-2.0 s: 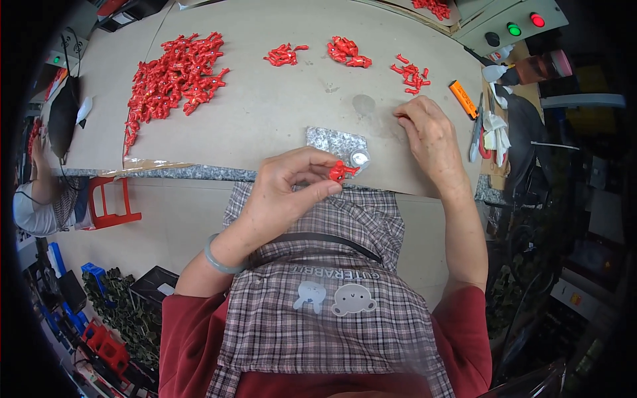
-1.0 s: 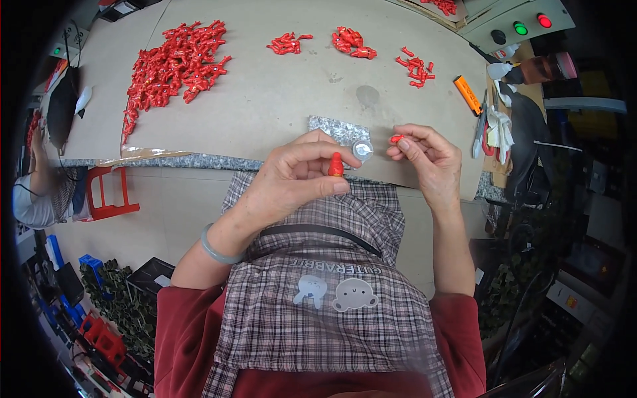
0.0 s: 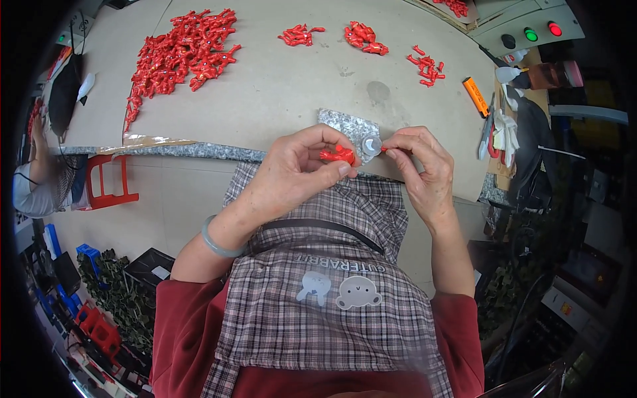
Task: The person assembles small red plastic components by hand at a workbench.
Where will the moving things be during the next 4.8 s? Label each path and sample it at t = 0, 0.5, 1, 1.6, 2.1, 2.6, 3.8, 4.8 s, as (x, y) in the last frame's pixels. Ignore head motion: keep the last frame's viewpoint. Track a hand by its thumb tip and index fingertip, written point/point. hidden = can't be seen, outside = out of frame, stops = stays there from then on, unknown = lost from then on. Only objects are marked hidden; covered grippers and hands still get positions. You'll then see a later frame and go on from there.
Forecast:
red plastic figure body: (341, 155) (347, 158) (349, 154) (357, 159) (360, 167) stops
small red plastic limb: (383, 149) (381, 152) (392, 151) (379, 168) (371, 174) (368, 175) (367, 176) (371, 173)
left hand: (346, 167)/(353, 152) (350, 171)/(354, 154) (350, 167)/(355, 148) (352, 167)/(361, 150) (354, 175)/(368, 155) (353, 177)/(363, 158) (354, 178)/(364, 159) (359, 181)/(365, 149)
right hand: (393, 149)/(388, 142) (391, 152)/(384, 144) (398, 153)/(396, 142) (384, 173)/(384, 164) (372, 179)/(379, 170) (367, 180)/(375, 172) (367, 181)/(376, 172) (372, 177)/(380, 168)

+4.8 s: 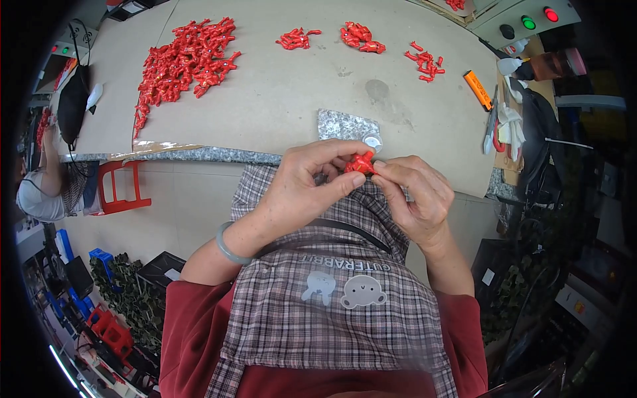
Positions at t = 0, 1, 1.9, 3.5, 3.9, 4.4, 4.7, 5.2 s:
red plastic figure body: (360, 164) (366, 160) (379, 173) hidden hidden hidden hidden hidden
small red plastic limb: (371, 170) (378, 173) (388, 173) hidden hidden hidden hidden hidden
red plastic figure body: hidden hidden hidden hidden (351, 73) (335, 117) (346, 127) (348, 138)
small red plastic limb: (425, 79) (425, 79) hidden (423, 82) (419, 95) (431, 95) (412, 118) (401, 138)
left hand: (359, 179)/(365, 147) (359, 167)/(376, 159) (367, 172)/(376, 167) (362, 54)/(369, 46) (350, 89)/(357, 67) (341, 130)/(334, 106) (340, 135)/(338, 119) (344, 140)/(356, 128)
right hand: (373, 175)/(379, 165) (402, 159)/(403, 143) (381, 153)/(375, 148) (438, 93)/(436, 85) (429, 96)/(430, 92) (430, 99)/(429, 94) (410, 123)/(407, 113) (406, 138)/(399, 134)

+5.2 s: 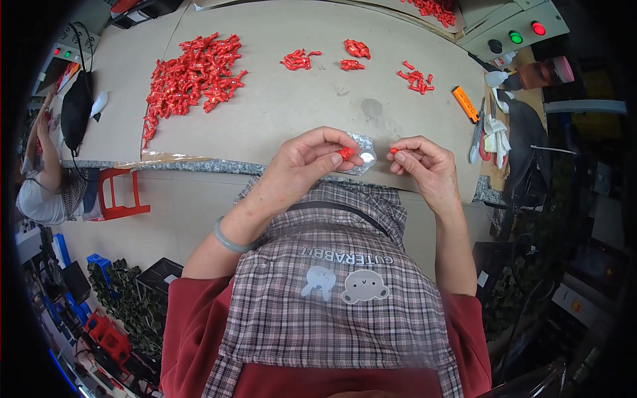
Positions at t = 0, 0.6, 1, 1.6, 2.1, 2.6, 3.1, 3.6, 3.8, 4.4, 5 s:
red plastic figure body: (346, 153) (336, 151) (336, 152) (346, 159) (351, 161) (353, 165) (350, 170) stops
small red plastic limb: (393, 151) (376, 160) (376, 158) (381, 163) (376, 163) (364, 170) (357, 176) (355, 178) stops
left hand: (343, 155)/(353, 144) (332, 158)/(341, 141) (333, 160)/(342, 143) (340, 164)/(351, 149) (344, 167)/(352, 152) (346, 171)/(352, 157) (347, 176)/(352, 164) stops
right hand: (398, 152)/(392, 148) (383, 161)/(382, 154) (386, 159)/(383, 154) (388, 164)/(384, 156) (382, 170)/(376, 156) (369, 173)/(366, 164) (361, 176)/(364, 168) (360, 179)/(361, 172) stops

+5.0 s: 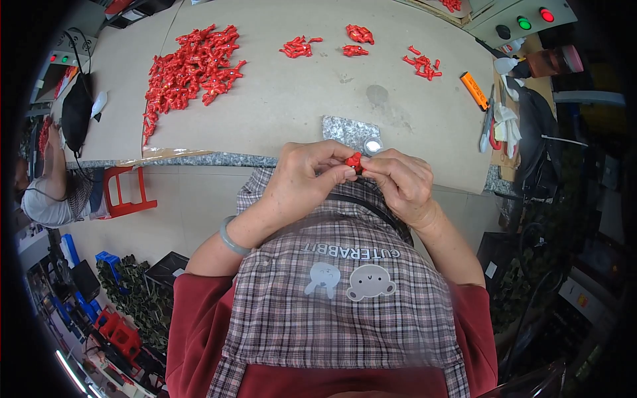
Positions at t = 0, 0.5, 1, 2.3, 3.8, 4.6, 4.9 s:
red plastic figure body: (353, 162) (349, 163) (347, 170) (344, 157) (315, 132) (306, 134) (299, 133)
small red plastic limb: (358, 169) (356, 169) (359, 173) (353, 162) (325, 130) hidden hidden
small red plastic limb: (316, 40) (316, 40) (316, 40) (316, 40) (312, 39) (328, 44) (352, 96)
left hand: (354, 170)/(357, 159) (345, 170)/(351, 155) (341, 171)/(347, 157) (340, 167)/(343, 149) (320, 146)/(321, 124) (319, 147)/(322, 112) (314, 140)/(316, 120)

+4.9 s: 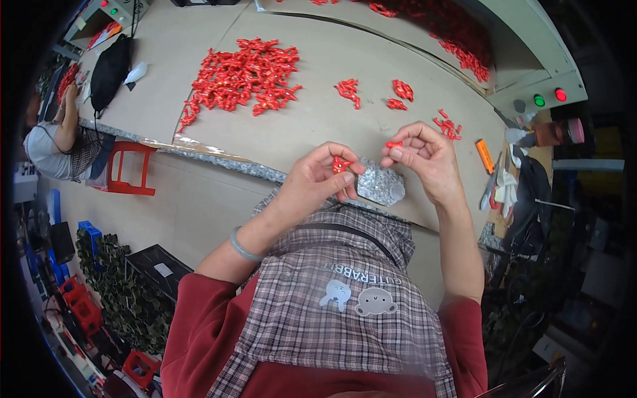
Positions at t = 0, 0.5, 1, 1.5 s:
red plastic figure body: (339, 166) (369, 183) (365, 187) (371, 182)
small red plastic limb: (393, 145) (400, 188) (390, 194) (412, 197)
left hand: (352, 175)/(356, 158) (376, 197)/(386, 177) (381, 195)/(382, 191) (369, 188)/(387, 165)
right hand: (393, 149)/(393, 139) (404, 188)/(401, 181) (387, 198)/(392, 188) (411, 199)/(411, 193)

